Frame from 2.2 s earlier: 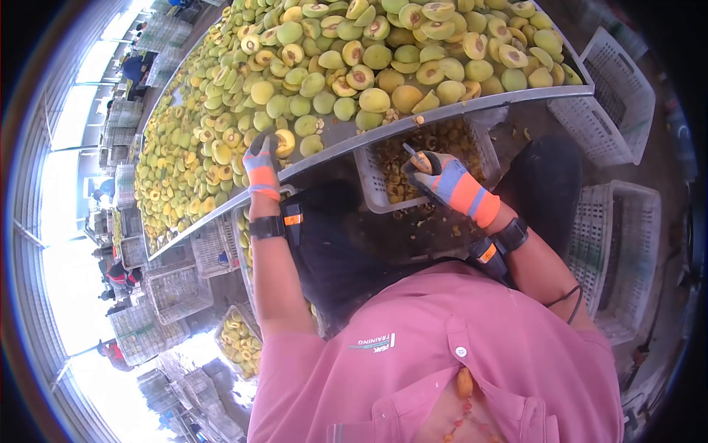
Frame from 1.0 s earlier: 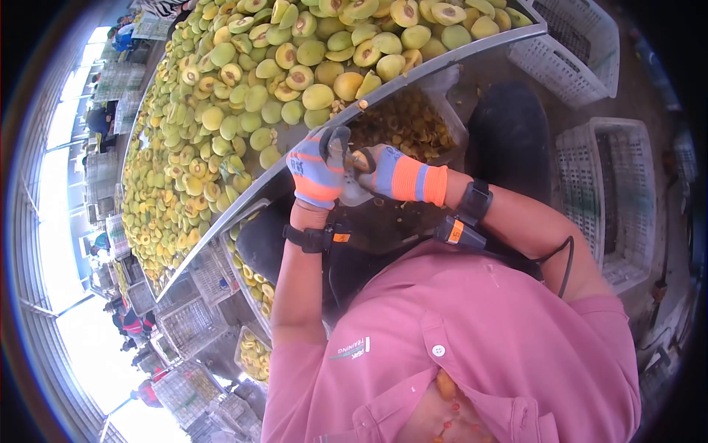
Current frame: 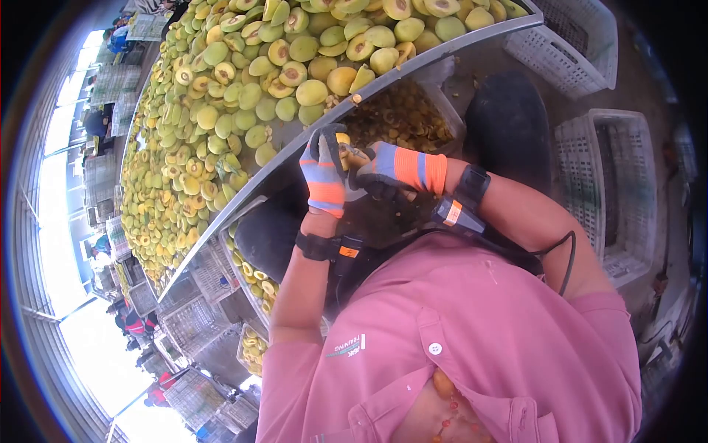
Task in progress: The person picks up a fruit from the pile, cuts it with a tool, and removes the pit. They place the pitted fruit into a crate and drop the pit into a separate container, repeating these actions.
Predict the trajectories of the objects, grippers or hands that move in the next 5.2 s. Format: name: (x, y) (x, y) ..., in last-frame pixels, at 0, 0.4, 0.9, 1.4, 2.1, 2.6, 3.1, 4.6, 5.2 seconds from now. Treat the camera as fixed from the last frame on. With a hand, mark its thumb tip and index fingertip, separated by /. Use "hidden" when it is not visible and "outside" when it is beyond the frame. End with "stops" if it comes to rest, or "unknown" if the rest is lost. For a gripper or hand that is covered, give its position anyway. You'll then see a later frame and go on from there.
wooden-handled pitting knife: (357, 158) (361, 168) (362, 171) (376, 131) (372, 181) (380, 177) (378, 176) (362, 155) (354, 127)
yellow peach half: (342, 148) (337, 155) (347, 151) (321, 164) (272, 325) hidden hidden hidden hidden
pale yellow peach half: (312, 92) (312, 92) (312, 92) (312, 92) (312, 92) (312, 92) (312, 92) (312, 92) (287, 116)
left hand: (332, 135)/(345, 131) (340, 145)/(344, 136) (352, 140)/(361, 138) (293, 152)/(315, 144) (272, 317)/(270, 316) (308, 310)/(295, 315) (304, 296)/(289, 305) (244, 146)/(239, 137) (276, 115)/(282, 100)
right hand: (357, 183)/(358, 187) (365, 198)/(359, 203) (369, 189)/(363, 200) (372, 149)/(363, 156) (377, 189)/(368, 190) (389, 196)/(373, 193) (380, 190)/(370, 193) (354, 171)/(358, 168) (346, 147)/(343, 141)

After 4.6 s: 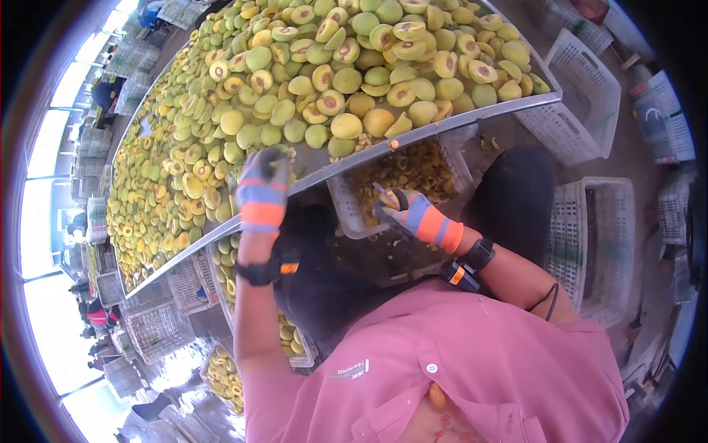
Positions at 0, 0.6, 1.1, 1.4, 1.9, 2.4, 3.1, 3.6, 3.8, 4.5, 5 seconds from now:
wooden-handled pitting knife: (388, 198) (395, 171) (395, 181) (391, 185) (393, 200) (398, 207) (399, 228) (394, 200) (392, 202) (386, 216) (387, 212)
pale yellow peach half: (346, 126) (335, 146) (371, 177) (379, 175) (371, 187) (375, 195) (385, 204) (285, 231) (231, 287) hidden hidden
left hand: (280, 164)/(274, 152) (331, 142)/(336, 128) (389, 188)/(370, 156) (374, 162)/(377, 151) (384, 185)/(387, 172) (386, 187)/(391, 172) (383, 196)/(389, 186) (264, 231)/(278, 218) (223, 290)/(221, 284) (286, 318)/(268, 321) (235, 212)/(229, 200)
right hand: (380, 212)/(381, 209) (385, 189)/(381, 183) (392, 199)/(388, 193) (386, 203)/(386, 201) (388, 223)/(393, 226) (398, 229)/(403, 233) (407, 245)/(404, 256) (386, 210)/(382, 218) (386, 215)/(382, 224) (381, 234)/(381, 237) (381, 226)/(382, 230)

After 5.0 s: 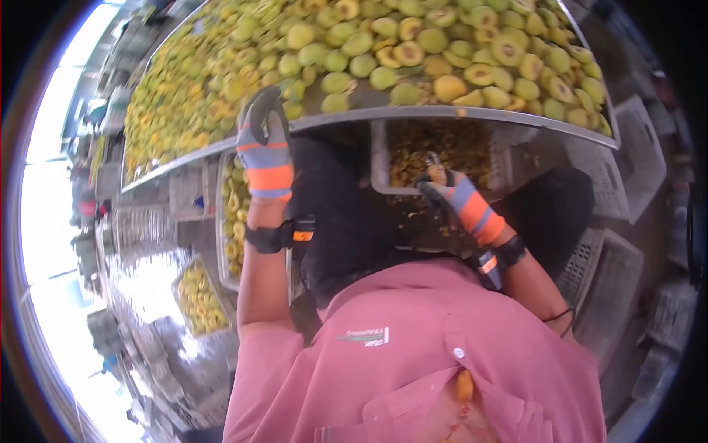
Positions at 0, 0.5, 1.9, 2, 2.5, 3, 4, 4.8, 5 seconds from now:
wooden-handled pitting knife: (436, 172) (458, 162) (451, 152) (446, 163) (440, 168) (450, 165) (449, 193) (430, 181) (431, 181)
orange-yellow peach half: (449, 87) (454, 85) (428, 141) (425, 151) (426, 159) (434, 142) (432, 165) (234, 203) (250, 233)
left hand: (283, 111)/(281, 97) (452, 95)/(463, 75) (439, 121)/(435, 120) (439, 131)/(432, 129) (439, 136)/(442, 139) (456, 137)/(454, 139) (448, 165)/(456, 154) (231, 196)/(230, 192) (252, 224)/(251, 226)
right hand: (425, 183)/(424, 188) (446, 172)/(443, 173) (446, 168)/(446, 165) (443, 176)/(445, 174) (433, 182)/(433, 180) (440, 183)/(436, 183) (452, 212)/(439, 217) (426, 197)/(417, 195) (428, 196)/(416, 196)

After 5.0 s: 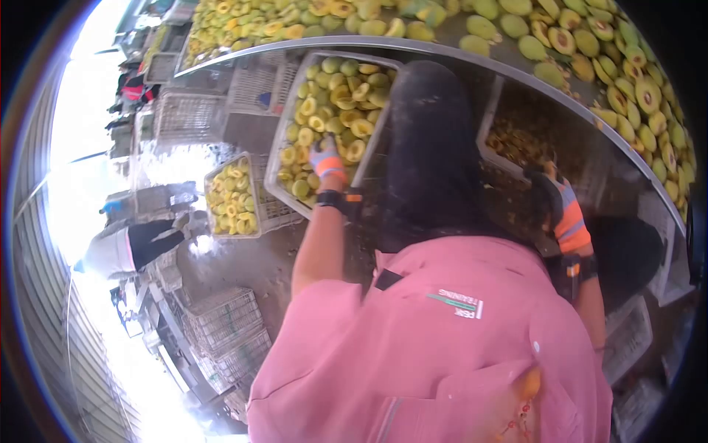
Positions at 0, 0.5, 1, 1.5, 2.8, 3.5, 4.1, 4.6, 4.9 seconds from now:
wooden-handled pitting knife: (550, 171) (554, 167) (576, 165) (597, 168) (579, 157) (574, 173) (566, 171) (570, 183) (575, 185)
yellow-green peach half: (605, 116) (605, 116) (605, 116) (605, 110) (577, 145) (567, 155) (554, 156) (572, 160) (575, 155)
left hand: (330, 134)/(326, 136) (350, 156)/(334, 145) (514, 27)/(508, 18) (611, 118)/(605, 106) (588, 114)/(589, 134) (583, 143)/(581, 142) (576, 136)/(569, 150) (590, 162)/(590, 157) (588, 159)/(590, 154)
right hand: (542, 183)/(528, 177) (542, 183)/(531, 179) (563, 171)/(559, 176) (589, 167)/(583, 164) (574, 170)/(575, 164) (567, 193)/(562, 194) (560, 185)/(553, 191) (561, 207)/(554, 204) (568, 207)/(559, 208)

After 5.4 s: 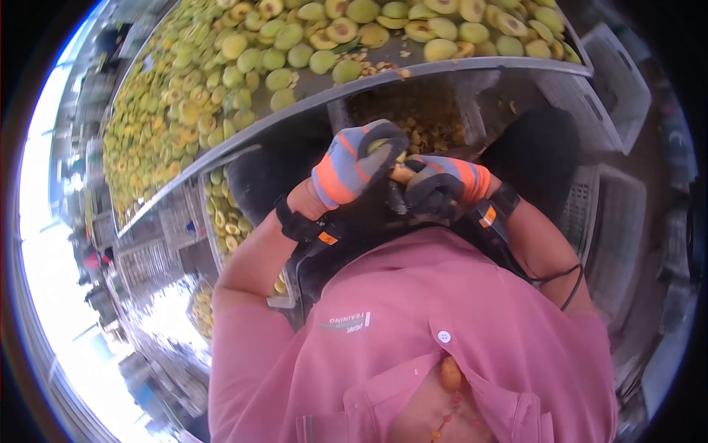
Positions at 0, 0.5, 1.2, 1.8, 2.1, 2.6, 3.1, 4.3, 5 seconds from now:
wooden-handled pitting knife: (402, 174) (400, 190) (395, 196) (382, 174) (377, 155) (381, 164) (385, 164) (397, 127) (391, 109)
yellow-green peach half: (386, 150) (373, 172) (371, 184) (353, 164) (289, 178) (248, 286) hidden hidden hidden
green peach half: (346, 72) (346, 72) (346, 72) (346, 72) (346, 72) (346, 72) (346, 72) (346, 72) (328, 96)
left hand: (397, 147)/(404, 144) (378, 167)/(385, 165) (374, 171)/(379, 174) (350, 157)/(349, 156) (269, 168)/(277, 161) (249, 280)/(248, 277) (258, 281)/(250, 279) (262, 108)/(256, 99) (331, 113)/(322, 97)
right hand: (406, 187)/(395, 196) (403, 197)/(391, 196) (405, 205)/(389, 208) (386, 188)/(380, 187) (377, 167)/(380, 175) (378, 180)/(377, 181) (394, 186)/(374, 179) (386, 139)/(389, 143) (385, 124)/(383, 120)

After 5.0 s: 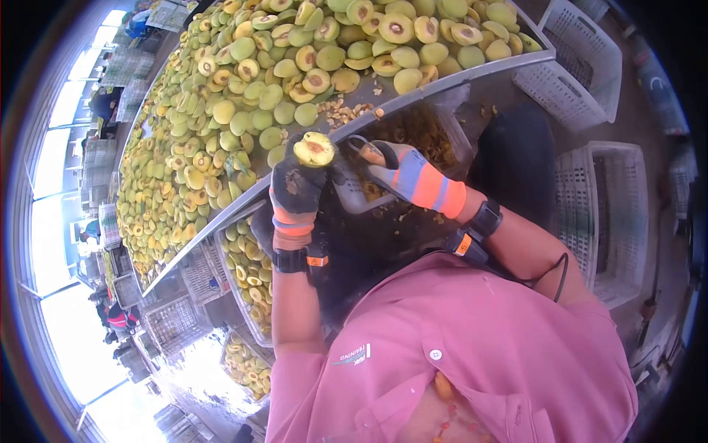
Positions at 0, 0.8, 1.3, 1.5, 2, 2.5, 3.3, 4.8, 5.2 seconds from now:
wooden-handled pitting knife: (370, 153) (375, 165) (379, 186) (377, 189) (381, 205) (376, 176) (387, 174) (381, 157) (381, 163)
green peach half: (314, 150) (358, 169) (363, 187) (363, 180) (368, 194) (329, 190) hidden hidden hidden
peach half with reddish pit: (316, 81) (316, 81) (316, 81) (316, 81) (316, 81) (316, 81) (316, 81) (351, 154) (361, 162)
left hand: (320, 166)/(308, 153) (341, 147)/(356, 146) (349, 159)/(363, 161) (357, 164)/(364, 167) (367, 178)/(376, 181) (292, 178)/(328, 163) (236, 230)/(234, 226) (359, 154)/(346, 133) (345, 144)/(359, 138)
right hand: (366, 169)/(365, 164) (379, 184)/(383, 170) (379, 205)/(379, 199) (376, 206)/(376, 200) (389, 226)/(385, 226) (371, 192)/(373, 191) (390, 192)/(393, 177) (373, 175)/(368, 169) (375, 181)/(375, 173)

